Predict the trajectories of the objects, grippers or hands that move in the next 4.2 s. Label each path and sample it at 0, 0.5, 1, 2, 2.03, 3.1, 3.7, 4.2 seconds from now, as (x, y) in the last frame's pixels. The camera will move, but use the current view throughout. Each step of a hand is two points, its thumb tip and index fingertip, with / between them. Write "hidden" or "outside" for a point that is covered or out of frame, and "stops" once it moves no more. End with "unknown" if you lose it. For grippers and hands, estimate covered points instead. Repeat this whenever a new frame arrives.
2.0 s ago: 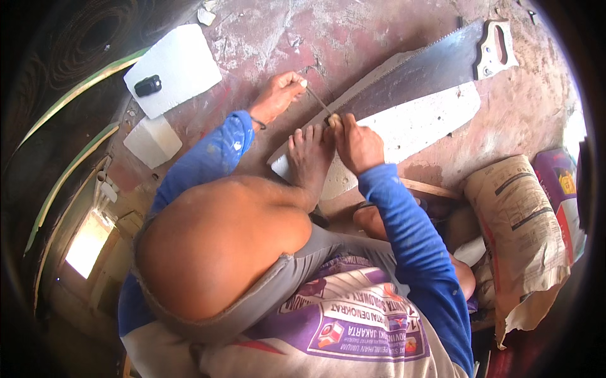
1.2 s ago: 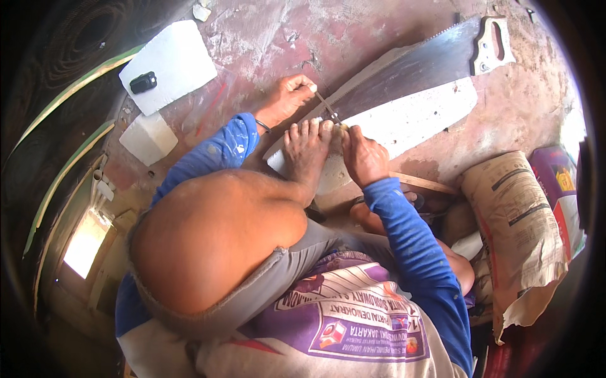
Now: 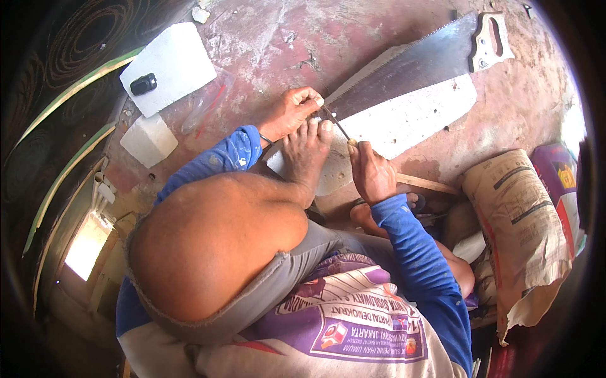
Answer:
thin metal file with yellowish handle: (337, 124) (338, 122) (336, 121) (339, 122) (338, 122) (326, 103) (330, 106) (342, 120)
left hand: (322, 102)/(322, 106) (320, 101)/(321, 104) (319, 99)/(320, 102) (322, 100)/(323, 102) (322, 100)/(323, 102) (307, 83)/(308, 86) (313, 85)/(315, 87) (327, 99)/(327, 103)
right hand: (352, 151)/(362, 152) (351, 148)/(360, 151) (353, 149)/(356, 134) (353, 150)/(362, 152) (353, 150)/(362, 152) (342, 131)/(352, 131) (344, 131)/(353, 132) (357, 147)/(367, 150)

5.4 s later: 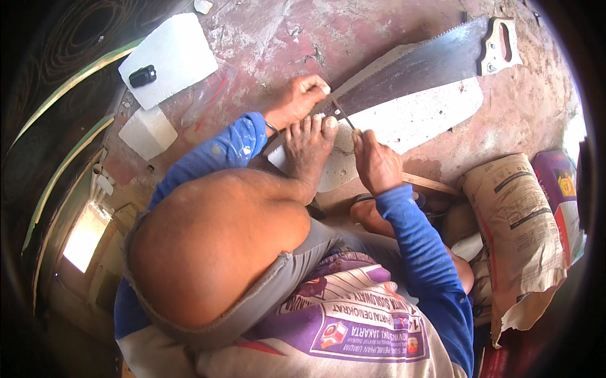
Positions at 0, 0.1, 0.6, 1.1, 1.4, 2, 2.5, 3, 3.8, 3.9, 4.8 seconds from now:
thin metal file with yellowish handle: (344, 113) (329, 97) (344, 117) (342, 114) (331, 101) (343, 117) (348, 119) (342, 115) (347, 114) (350, 118) (341, 107)
left hand: (326, 90)/(327, 94) (315, 79)/(316, 82) (328, 94)/(328, 97) (325, 92)/(324, 96) (314, 80)/(315, 82) (327, 96)/(326, 101) (331, 97)/(330, 100) (326, 92)/(325, 96) (332, 92)/(330, 96) (333, 95)/(333, 99) (324, 83)/(325, 86)
right hand: (355, 139)/(364, 141) (347, 125)/(356, 126) (357, 143)/(367, 145) (356, 142)/(366, 143) (346, 128)/(355, 128) (358, 146)/(368, 148) (360, 147)/(370, 148) (358, 140)/(368, 145) (364, 141)/(374, 146) (365, 144)/(375, 148) (354, 130)/(363, 134)

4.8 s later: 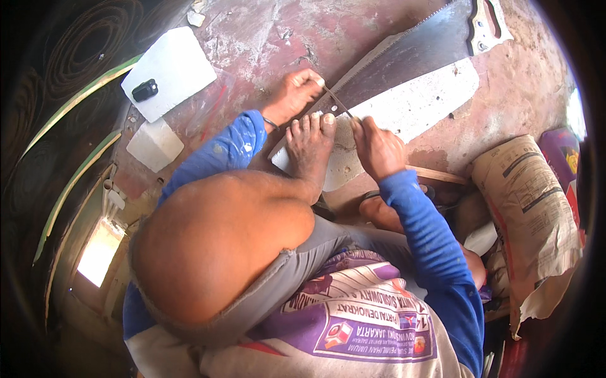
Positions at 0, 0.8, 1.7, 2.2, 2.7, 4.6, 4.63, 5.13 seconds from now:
thin metal file with yellowish handle: (340, 104) (325, 88) (334, 100) (327, 91) (347, 110) (346, 107) (348, 107) (329, 89)
left hand: (321, 82)/(323, 85) (308, 71)/(309, 73) (315, 80)/(316, 83) (309, 73)/(311, 75) (328, 92)/(329, 94) (325, 85)/(327, 88) (327, 86)/(328, 89) (312, 71)/(313, 73)
right hand: (354, 126)/(364, 129) (341, 108)/(353, 111) (351, 126)/(362, 128) (343, 113)/(355, 115) (363, 135)/(374, 138) (362, 132)/(374, 136) (363, 132)/(375, 136) (348, 111)/(359, 115)

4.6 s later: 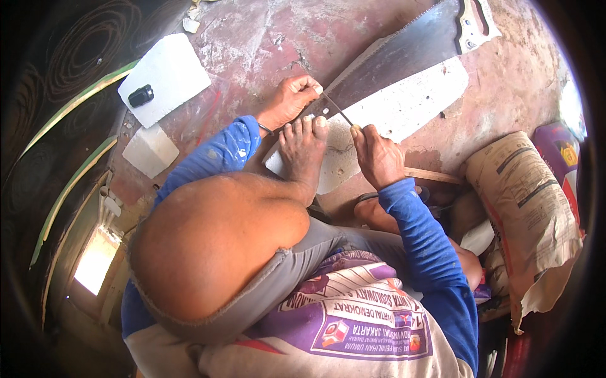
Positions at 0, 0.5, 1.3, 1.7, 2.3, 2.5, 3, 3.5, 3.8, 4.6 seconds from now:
thin metal file with yellowish handle: (339, 110) (321, 93) (326, 99) (342, 113) (334, 107) (340, 111) (320, 92) (340, 110) (331, 103) (327, 96)
left hand: (318, 90)/(320, 93) (304, 75)/(304, 77) (305, 81)/(307, 84) (324, 93)/(324, 97) (314, 86)/(316, 89) (322, 91)/(323, 94) (303, 75)/(304, 76) (321, 89)/(321, 92) (313, 82)/(314, 85) (310, 81)/(310, 82)
right hand: (355, 134)/(366, 138) (339, 114)/(351, 117) (342, 121)/(355, 126) (358, 137)/(370, 141) (350, 131)/(363, 135) (355, 135)/(366, 139) (339, 119)/(345, 112) (360, 140)/(356, 124) (352, 131)/(350, 118) (348, 128)/(346, 113)

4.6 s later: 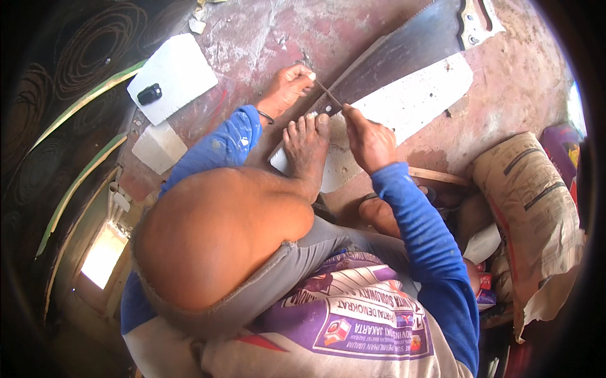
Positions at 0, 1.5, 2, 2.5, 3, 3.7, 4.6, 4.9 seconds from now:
thin metal file with yellowish handle: (330, 95) (325, 93) (347, 108) (341, 105) (323, 89) (324, 88) (343, 108) (333, 93)
left hand: (314, 80)/(315, 82) (308, 74)/(309, 77) (327, 88)/(328, 91) (321, 84)/(322, 87) (306, 71)/(307, 73) (307, 69)/(308, 72) (324, 88)/(325, 90) (316, 78)/(318, 80)
right hand: (351, 127)/(349, 112) (346, 119)/(344, 105) (366, 136)/(365, 123) (361, 134)/(360, 120) (345, 114)/(343, 101) (346, 113)/(344, 99) (363, 136)/(361, 122) (352, 121)/(351, 108)

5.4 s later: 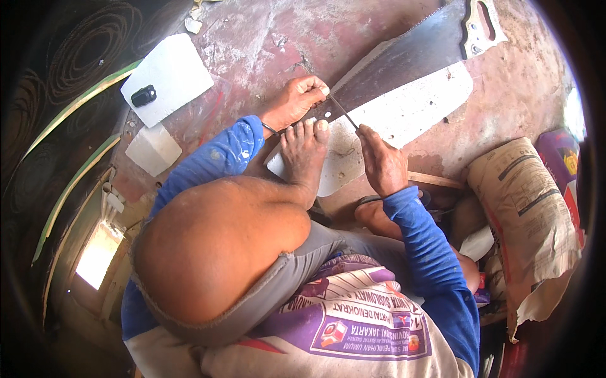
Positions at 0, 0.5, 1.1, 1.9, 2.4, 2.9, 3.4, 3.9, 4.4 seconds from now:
thin metal file with yellowish handle: (345, 113) (319, 89) (346, 110) (344, 109) (324, 89) (340, 101) (345, 108) (336, 99) (326, 88)
left hand: (324, 92)/(325, 94) (305, 73)/(305, 75) (326, 91)/(327, 93) (324, 87)/(325, 90) (308, 71)/(307, 75) (320, 82)/(321, 84) (325, 88)/(325, 90) (316, 79)/(317, 82) (310, 72)/(311, 74)
right hand: (365, 144)/(364, 129) (342, 117)/(341, 106) (366, 141)/(367, 127) (361, 135)/(363, 126) (345, 115)/(345, 105) (356, 126)/(357, 117) (363, 135)/(364, 125) (355, 127)/(356, 115) (346, 113)/(348, 107)

